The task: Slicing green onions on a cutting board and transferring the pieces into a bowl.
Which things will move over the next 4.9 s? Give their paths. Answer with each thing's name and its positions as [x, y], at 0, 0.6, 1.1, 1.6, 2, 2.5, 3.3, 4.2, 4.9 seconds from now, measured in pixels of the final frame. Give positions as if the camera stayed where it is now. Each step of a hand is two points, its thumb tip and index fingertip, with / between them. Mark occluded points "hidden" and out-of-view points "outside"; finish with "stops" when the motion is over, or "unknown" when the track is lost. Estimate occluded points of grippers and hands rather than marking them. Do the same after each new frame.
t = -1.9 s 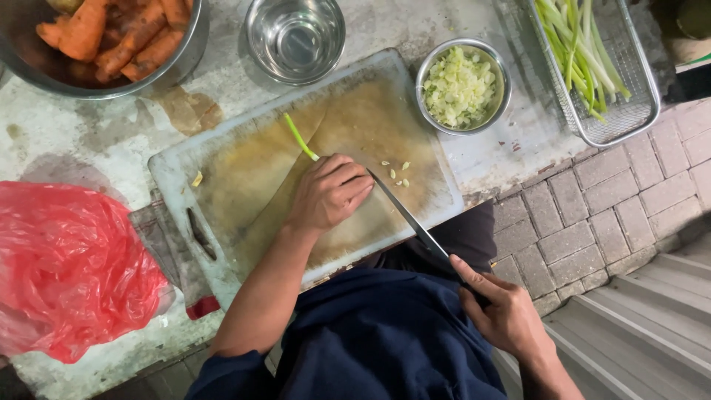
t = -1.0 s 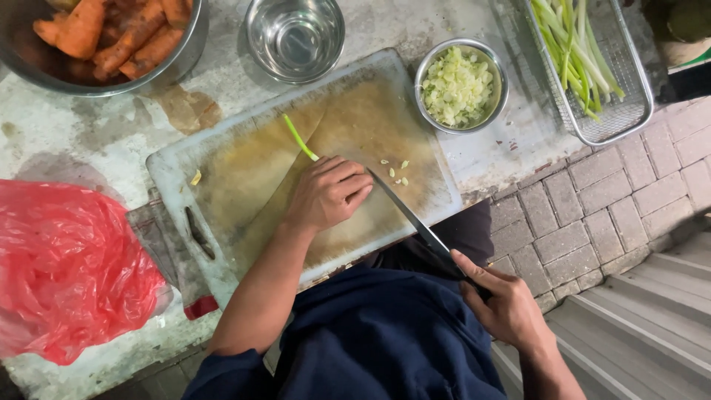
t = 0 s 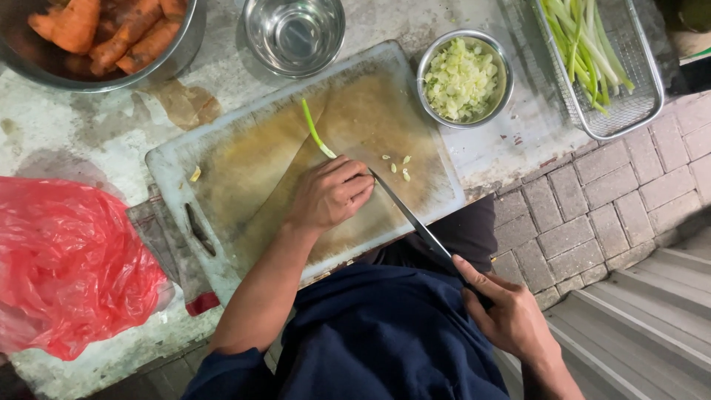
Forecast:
kitchen knife with black handle: [427, 236] [421, 235] [436, 220] [429, 226] [430, 232] [429, 232] [435, 235] [416, 222] [425, 234]
right hand: [467, 294]/[459, 258] [457, 289]/[448, 252] [467, 282]/[464, 246] [467, 285]/[462, 250] [469, 287]/[460, 253] [468, 286]/[457, 253] [474, 293]/[465, 259] [454, 278]/[444, 238] [463, 293]/[455, 256]

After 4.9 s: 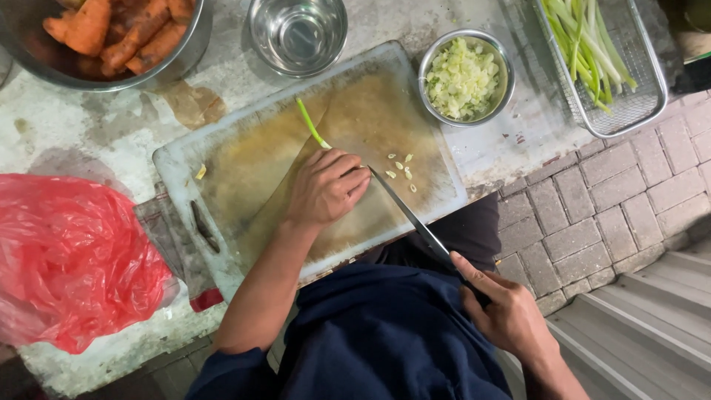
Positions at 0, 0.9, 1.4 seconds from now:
single green onion stalk: [324, 144] [327, 148] [339, 154]
left hand: [366, 169]/[361, 180] [362, 172]/[362, 180] [378, 178]/[372, 184]

